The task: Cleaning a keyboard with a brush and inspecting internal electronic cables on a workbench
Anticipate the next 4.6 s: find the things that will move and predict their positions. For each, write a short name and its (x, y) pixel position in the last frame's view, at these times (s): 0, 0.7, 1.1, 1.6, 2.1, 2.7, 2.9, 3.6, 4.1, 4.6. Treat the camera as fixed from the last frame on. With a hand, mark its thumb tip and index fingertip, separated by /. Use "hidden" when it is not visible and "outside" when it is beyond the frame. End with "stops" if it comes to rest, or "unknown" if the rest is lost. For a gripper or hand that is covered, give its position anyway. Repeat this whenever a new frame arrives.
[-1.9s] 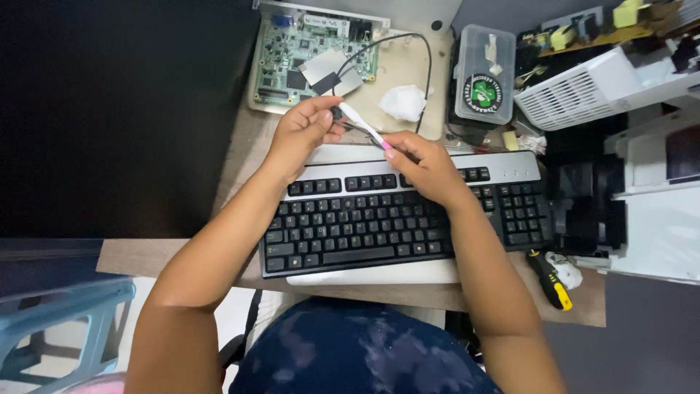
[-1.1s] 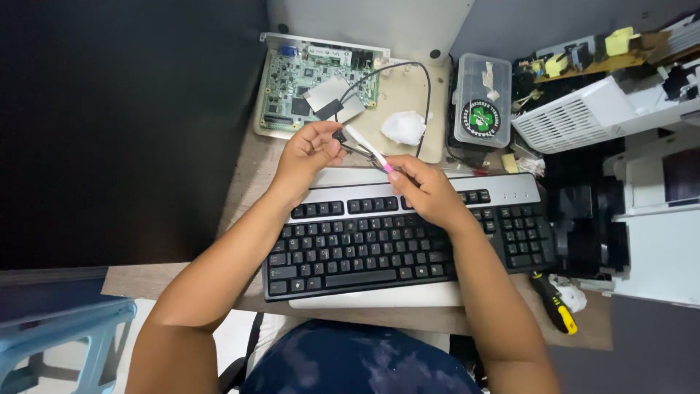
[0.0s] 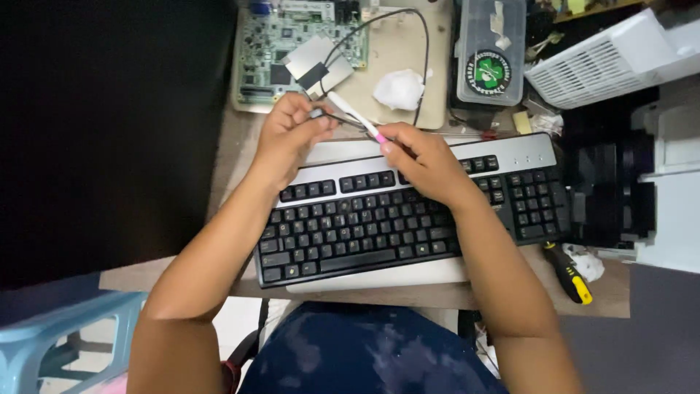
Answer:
left hand: (327, 118)/(310, 106) (320, 111)/(318, 97) (325, 115)/(323, 103) (320, 113)/(319, 99) (324, 117)/(320, 99) (321, 112)/(320, 96) (320, 111)/(318, 95) (319, 110)/(317, 93) (320, 112)/(318, 95) (312, 105)/(312, 89)

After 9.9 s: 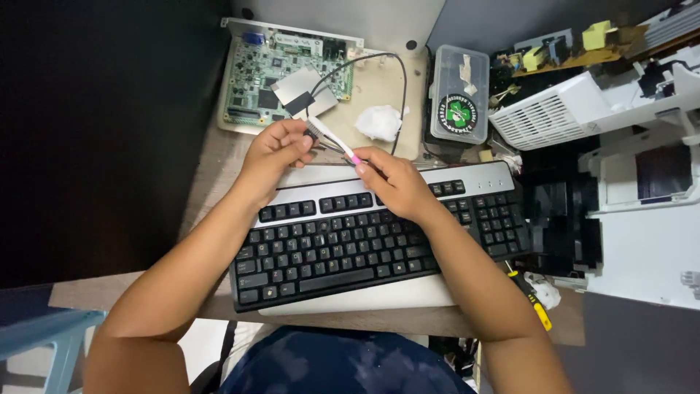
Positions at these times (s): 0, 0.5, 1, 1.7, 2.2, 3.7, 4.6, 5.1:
small black keycap: (311, 136) (304, 129) (296, 123) (310, 136) (307, 131) (305, 129) (305, 127) (298, 114)
left hand: (309, 141)/(306, 129) (303, 135)/(303, 120) (294, 131)/(294, 118) (308, 143)/(307, 131) (305, 138)/(304, 120) (308, 135)/(305, 120) (303, 127)/(305, 119) (295, 120)/(295, 113)

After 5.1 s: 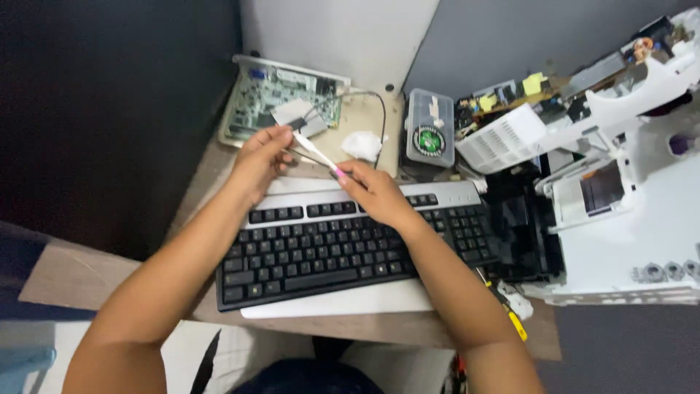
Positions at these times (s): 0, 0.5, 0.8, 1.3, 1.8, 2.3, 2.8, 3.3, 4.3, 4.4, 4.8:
white and pink toothbrush: (334, 167) (337, 165) (337, 161) (335, 165) (337, 166) (333, 170) (336, 165) (335, 165) (336, 254) (337, 258) (336, 246)
small black keycap: (292, 130) (293, 134) (296, 129) (298, 142) (296, 138) (296, 138) (298, 145) (299, 146) hidden hidden hidden
left hand: (290, 134)/(289, 131) (288, 137)/(289, 125) (291, 136)/(292, 125) (294, 145)/(297, 135) (292, 143)/(295, 130) (293, 144)/(296, 131) (296, 151)/(295, 141) (296, 150)/(293, 143) (242, 250)/(255, 247) stops
right hand: (340, 178)/(333, 167) (345, 176)/(338, 167) (343, 172)/(339, 160) (343, 176)/(335, 164) (343, 179)/(337, 167) (344, 181)/(335, 172) (345, 177)/(337, 167) (344, 177)/(335, 170) (362, 283)/(330, 252) (369, 292)/(348, 275) (379, 267)/(340, 239)

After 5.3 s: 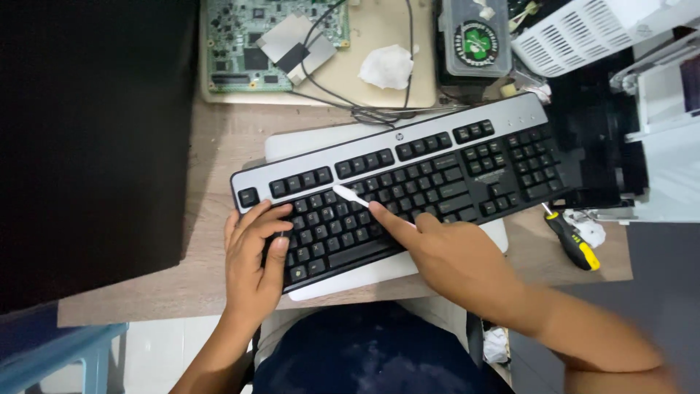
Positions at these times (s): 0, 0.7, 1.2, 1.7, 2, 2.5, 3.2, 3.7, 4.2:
white and pink toothbrush: (378, 211) (487, 168) (425, 188) (492, 134) (498, 137) (345, 207) (383, 214) (431, 140) (418, 159)
small black keycap: hidden hidden hidden hidden hidden hidden hidden (309, 202) (337, 135)
left hand: (282, 239)/(290, 232) (282, 238)/(288, 231) (282, 237)/(288, 230) (283, 238)/(288, 230) (282, 238)/(289, 230) (282, 235)/(288, 226) (279, 240)/(289, 229) (315, 211)/(313, 191) (342, 143)/(335, 130)
right hand: (431, 244)/(375, 208) (505, 193)/(487, 159) (451, 219)/(422, 180) (512, 159)/(488, 129) (518, 170)/(500, 123) (387, 237)/(346, 196) (442, 251)/(385, 212) (447, 161)/(435, 130) (433, 174)/(416, 160)

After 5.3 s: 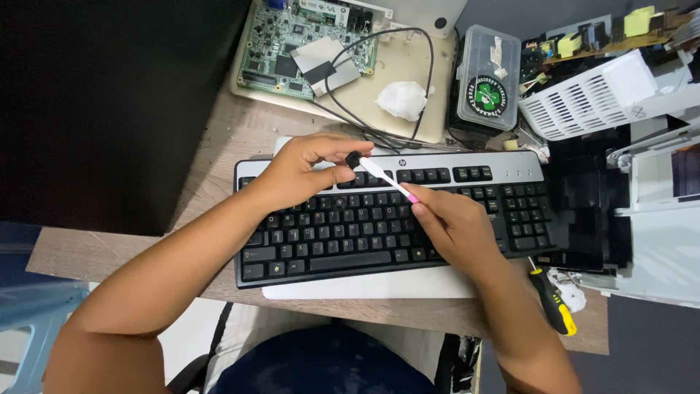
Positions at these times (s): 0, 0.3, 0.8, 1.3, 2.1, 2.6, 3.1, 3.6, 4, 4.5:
small black keycap: (353, 160) (355, 159) (351, 146) (353, 152) (354, 148) (355, 149) (356, 158) (352, 143) (352, 150) (348, 149)
left hand: (356, 175)/(366, 143) (357, 175)/(365, 127) (350, 163)/(353, 133) (355, 172)/(358, 140) (348, 159)/(357, 135) (353, 167)/(361, 129) (354, 170)/(366, 135) (347, 152)/(362, 128) (349, 156)/(363, 133) (343, 144)/(361, 137)

